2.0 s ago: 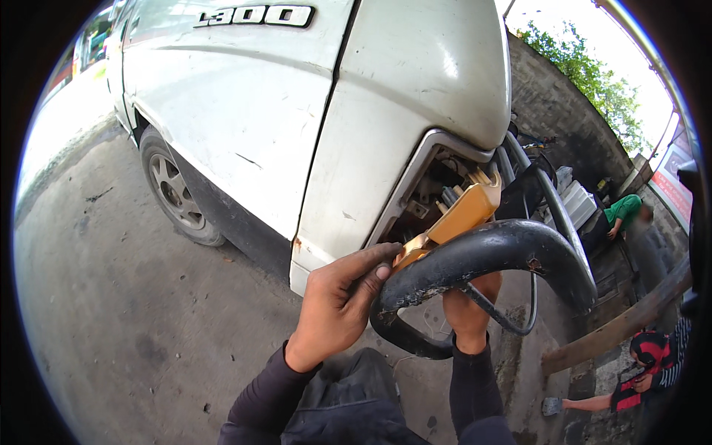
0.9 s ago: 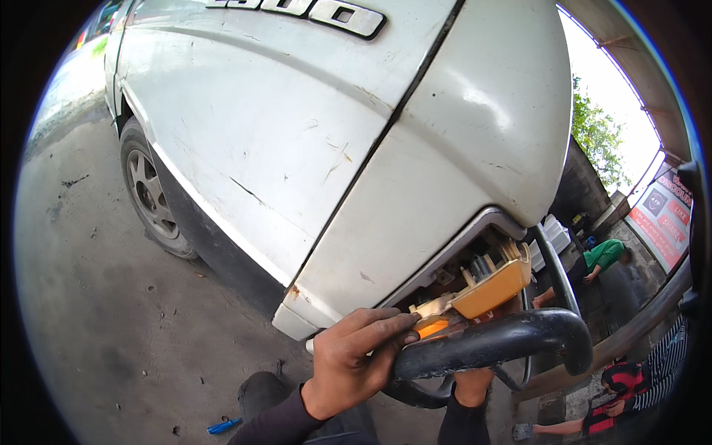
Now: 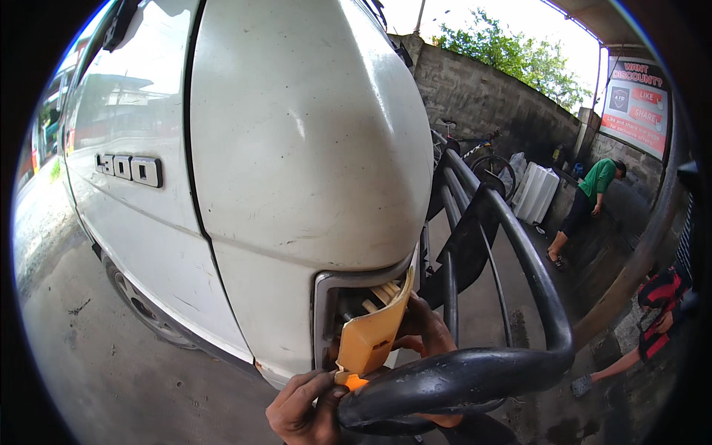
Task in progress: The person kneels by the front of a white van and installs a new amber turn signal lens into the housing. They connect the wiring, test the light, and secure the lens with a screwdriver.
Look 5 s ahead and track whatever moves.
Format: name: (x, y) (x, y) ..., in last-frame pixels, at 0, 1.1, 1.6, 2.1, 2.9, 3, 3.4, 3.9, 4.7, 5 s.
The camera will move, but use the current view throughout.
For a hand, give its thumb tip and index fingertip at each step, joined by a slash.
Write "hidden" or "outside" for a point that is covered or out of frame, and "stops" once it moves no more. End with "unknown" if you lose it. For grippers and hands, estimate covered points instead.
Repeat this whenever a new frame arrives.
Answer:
amber turn signal lens assembly: (370, 339) (361, 326) (391, 325) (407, 331) (389, 325) (386, 326) (360, 320) (333, 271) (347, 317) (312, 278)
left hand: (338, 387)/(329, 373) (335, 381)/(326, 365) (348, 383)/(342, 367) (359, 389)/(353, 369) (339, 377)/(334, 362) (340, 376)/(329, 362) (334, 371)/(309, 350) (323, 359)/(262, 300) (302, 329)/(300, 295) (285, 322)/(277, 296)
right hand: (372, 355)/(392, 295) (377, 354)/(403, 284) (388, 362)/(421, 265) (429, 323)/(466, 232) (372, 355)/(452, 243) (367, 358)/(445, 242) (372, 351)/(416, 259) (392, 346)/(413, 294) (367, 315)/(383, 277) (412, 359)/(416, 339)

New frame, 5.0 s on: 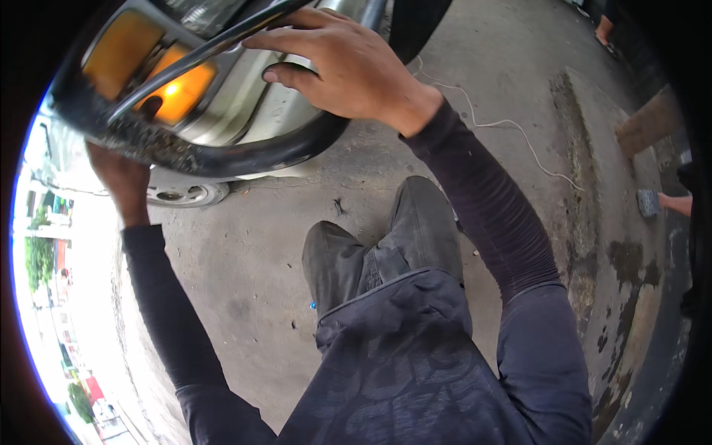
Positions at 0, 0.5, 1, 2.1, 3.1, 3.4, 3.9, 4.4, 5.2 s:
amber turn signal lens assembly: (150, 69) (84, 123) (67, 112) (179, 60) (150, 74) (142, 72) (130, 81) (132, 78) (144, 60)
small black lens retainer strip: (337, 206) (337, 206) (337, 201) (350, 181) (174, 57) (181, 54) (179, 57) (172, 62) hidden
left hand: (147, 114)/(132, 102) (94, 165)/(79, 151) (97, 144)/(73, 124) (175, 86)/(138, 51) (175, 77)/(125, 56) (163, 81)/(126, 57) (148, 82)/(99, 61) (148, 85)/(102, 58) (145, 91)/(114, 59)
right hand: (275, 70)/(253, 45) (419, 205)/(417, 200) (330, 219)/(328, 212) (393, 177)/(398, 130) (182, 52)/(183, 24) (198, 47)/(199, 30) (196, 44)/(193, 31) (186, 37)/(192, 24) (187, 66)/(195, 23)

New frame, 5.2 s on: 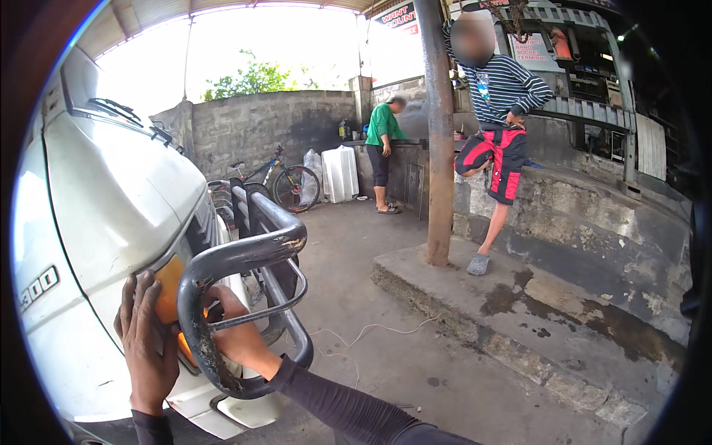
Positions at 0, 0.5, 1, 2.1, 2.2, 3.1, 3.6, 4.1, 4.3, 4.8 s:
amber turn signal lens assembly: (174, 303) (172, 305) (178, 311) (173, 313) (174, 312) (200, 317) (182, 308) (185, 308) (185, 313) (188, 322)
left hand: (163, 330)/(154, 285) (166, 329)/(154, 283) (172, 335)/(163, 277) (164, 335)/(157, 277) (164, 335)/(157, 277) (166, 333)/(146, 279) (174, 329)/(164, 276) (173, 324)/(161, 274) (170, 328)/(158, 273) (175, 320)/(159, 275)
right hand: (193, 323)/(201, 291) (194, 314)/(198, 294) (219, 301)/(205, 290) (202, 299)/(202, 299) (202, 300)/(202, 299) (189, 324)/(199, 305) (203, 323)/(204, 303) (210, 318)/(207, 300) (211, 313)/(205, 299) (212, 312)/(205, 299)

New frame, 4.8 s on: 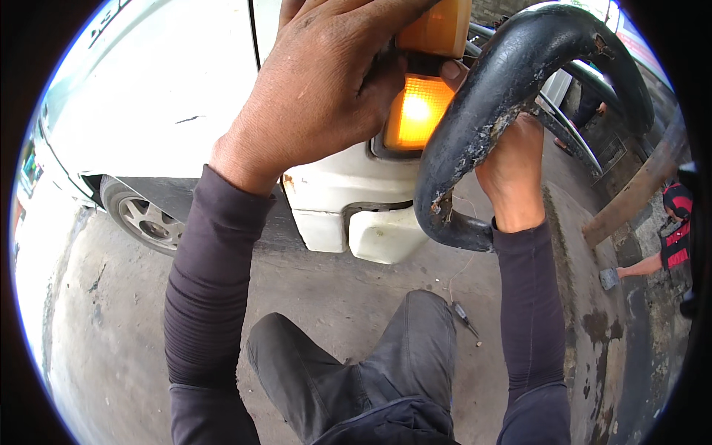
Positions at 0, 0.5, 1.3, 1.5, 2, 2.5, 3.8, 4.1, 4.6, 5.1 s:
amber turn signal lens assembly: (425, 78) (426, 63) (424, 62) (425, 66) (477, 87) (507, 103) (434, 58) (424, 62) (416, 60) (420, 48)
small black lens retainer strip: (423, 65) (420, 72) (423, 71) (422, 68) hidden hidden (438, 67) (419, 70) (413, 72) (425, 71)
small metal screw: hidden hidden hidden hidden hidden hidden hidden (405, 300) (396, 80) hidden
left hand: (417, 59)/outside (390, 54)/outside (398, 57)/outside (381, 71)/outside (301, 299)/(305, 291) (376, 306)/(378, 296) (445, 301)/(443, 297) (406, 303)/(406, 295) (375, 96)/(388, 72) (390, 85)/(414, 62)
right hand: (458, 95)/(457, 73) (442, 92)/(456, 79) (449, 89)/(467, 56) (453, 89)/(468, 62) unknown

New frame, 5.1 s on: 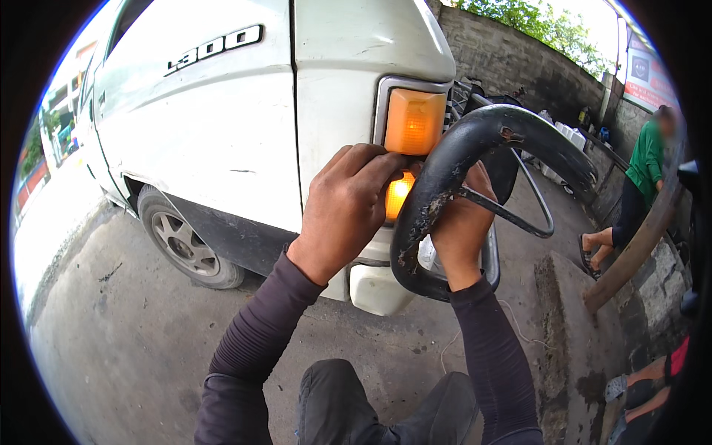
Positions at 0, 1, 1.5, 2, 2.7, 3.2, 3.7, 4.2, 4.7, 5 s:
amber turn signal lens assembly: (409, 142) (412, 142) (411, 143) (410, 145) (402, 149) (401, 151) (395, 145) (410, 152) (405, 149) (404, 146)
small black lens retainer strip: (412, 161) hidden hidden (410, 161) (401, 173) (396, 168) (389, 160) (407, 160) (398, 162) (398, 161)
blue-handled screwdriver: hidden hidden hidden hidden hidden hidden hidden (302, 356) (414, 257) (391, 256)
left hand: (384, 172)/(401, 157) (395, 172)/(402, 153) (393, 171)/(396, 154) (394, 175)/(393, 155) (387, 179)/(388, 162) (353, 215)/(351, 185) (322, 419)/(324, 412) (300, 368)/(304, 355) (358, 282)/(351, 229) (364, 273)/(351, 222)

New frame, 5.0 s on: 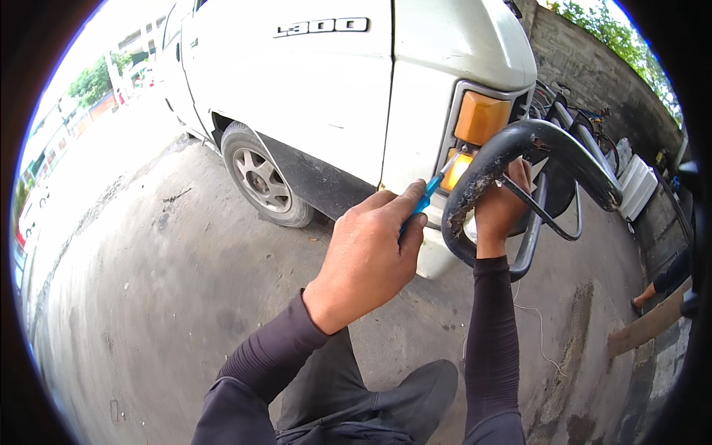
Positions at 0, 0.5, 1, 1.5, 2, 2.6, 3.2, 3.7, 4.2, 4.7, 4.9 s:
blue-handled screwdriver: (431, 189) (440, 184) (441, 182) (447, 164) (452, 175) (469, 172) (448, 173) (446, 170) (441, 171) (428, 170) (429, 172)
left hand: (418, 220)/(418, 182) (424, 216)/(425, 180) (424, 218)/(425, 185) (452, 216)/(463, 191) (454, 221)/(450, 189) (460, 211)/(466, 182) (452, 220)/(440, 196) (437, 209)/(432, 186) (422, 205)/(434, 172) (400, 183)/(405, 178) (412, 199)/(431, 174)

